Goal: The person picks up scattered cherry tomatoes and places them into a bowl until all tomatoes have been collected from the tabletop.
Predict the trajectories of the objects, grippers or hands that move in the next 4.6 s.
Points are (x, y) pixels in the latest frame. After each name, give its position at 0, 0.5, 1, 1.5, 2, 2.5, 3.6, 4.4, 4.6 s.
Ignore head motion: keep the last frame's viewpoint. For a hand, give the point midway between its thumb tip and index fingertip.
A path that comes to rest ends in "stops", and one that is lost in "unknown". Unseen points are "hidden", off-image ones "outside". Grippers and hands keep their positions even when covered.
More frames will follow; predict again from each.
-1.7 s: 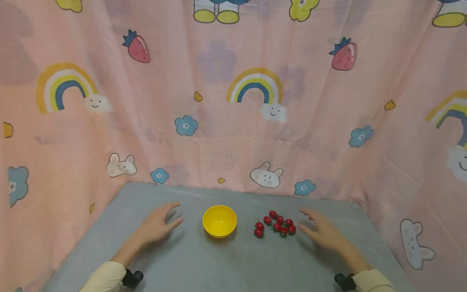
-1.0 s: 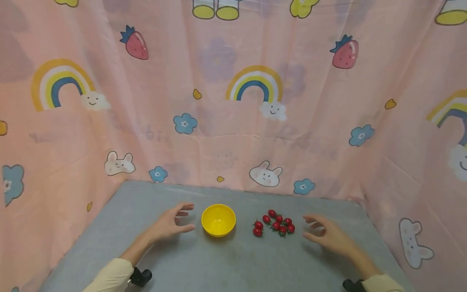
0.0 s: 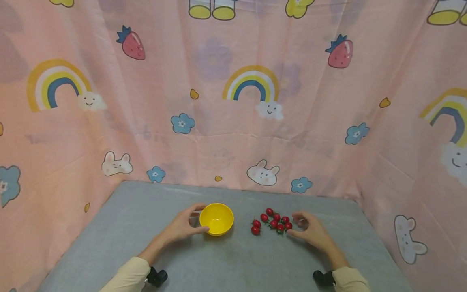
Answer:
red cherry tomato: (288, 226) (288, 226) (289, 225) (290, 222) (288, 218) (282, 215) (247, 209) (227, 218) (219, 220)
right hand: (295, 222) (294, 226) (294, 225) (295, 223) (294, 219) (287, 217) (253, 210) (237, 213) (241, 212)

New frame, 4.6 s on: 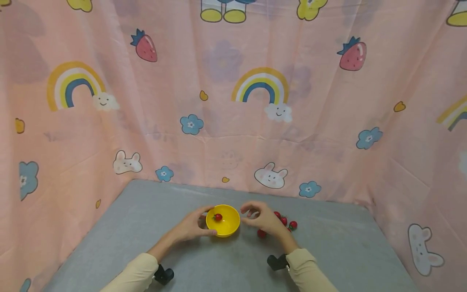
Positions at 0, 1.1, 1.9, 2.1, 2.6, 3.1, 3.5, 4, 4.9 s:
red cherry tomato: (293, 225) (293, 225) (293, 225) (293, 225) (294, 224) (297, 220) (295, 215) (283, 212) (260, 207)
right hand: (248, 214) (293, 220) (299, 222) (298, 222) (298, 224) (301, 221) (299, 216) (288, 213) (265, 208)

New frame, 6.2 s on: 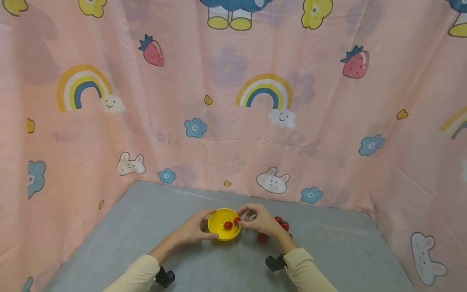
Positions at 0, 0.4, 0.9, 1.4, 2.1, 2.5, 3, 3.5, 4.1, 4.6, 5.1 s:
red cherry tomato: (237, 221) (221, 230) stops
red cherry tomato: (288, 237) (288, 237) (288, 237) (288, 237) (288, 237) (289, 237) (290, 235) (286, 225) (266, 217) (251, 216) (241, 217)
right hand: (244, 217) (255, 217) (280, 219) (296, 227) (293, 237) (292, 237) (294, 236) (290, 226) (271, 218) (256, 217) (247, 218)

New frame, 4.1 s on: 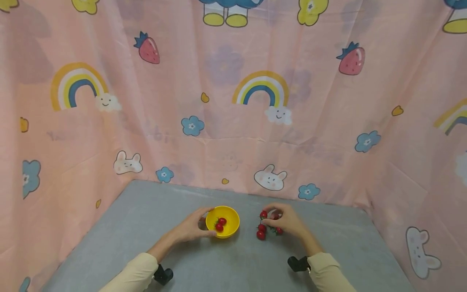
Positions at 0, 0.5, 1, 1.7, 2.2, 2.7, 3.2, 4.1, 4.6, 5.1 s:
red cherry tomato: (263, 214) (249, 213) (239, 215) (224, 228) stops
red cherry tomato: (283, 222) (283, 222) (283, 222) (283, 222) (283, 222) (283, 222) (283, 222) (284, 221) (286, 218) (281, 212)
right hand: (268, 215) (254, 214) (244, 216) (254, 215) (280, 216) (289, 218) (288, 218) (288, 219) (290, 217) (285, 212)

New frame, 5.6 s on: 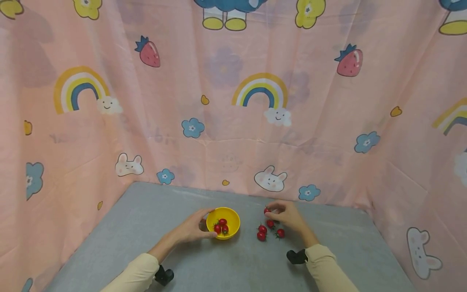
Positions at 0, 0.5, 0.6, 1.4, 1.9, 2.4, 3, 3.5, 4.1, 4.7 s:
red cherry tomato: (267, 211) (252, 209) (250, 209) (236, 218) (229, 227) stops
right hand: (272, 211) (257, 208) (255, 208) (242, 216) (249, 216) (268, 219) (286, 228) stops

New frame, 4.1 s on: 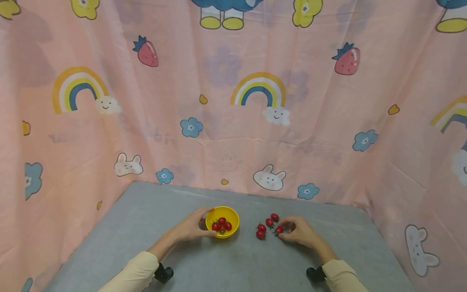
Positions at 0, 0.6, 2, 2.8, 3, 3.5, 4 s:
red cherry tomato: (279, 230) (280, 227) (275, 214) (256, 210) (252, 210) (243, 211) (237, 213)
right hand: (284, 230) (284, 228) (278, 216) (261, 211) (256, 211) (248, 212) (242, 214)

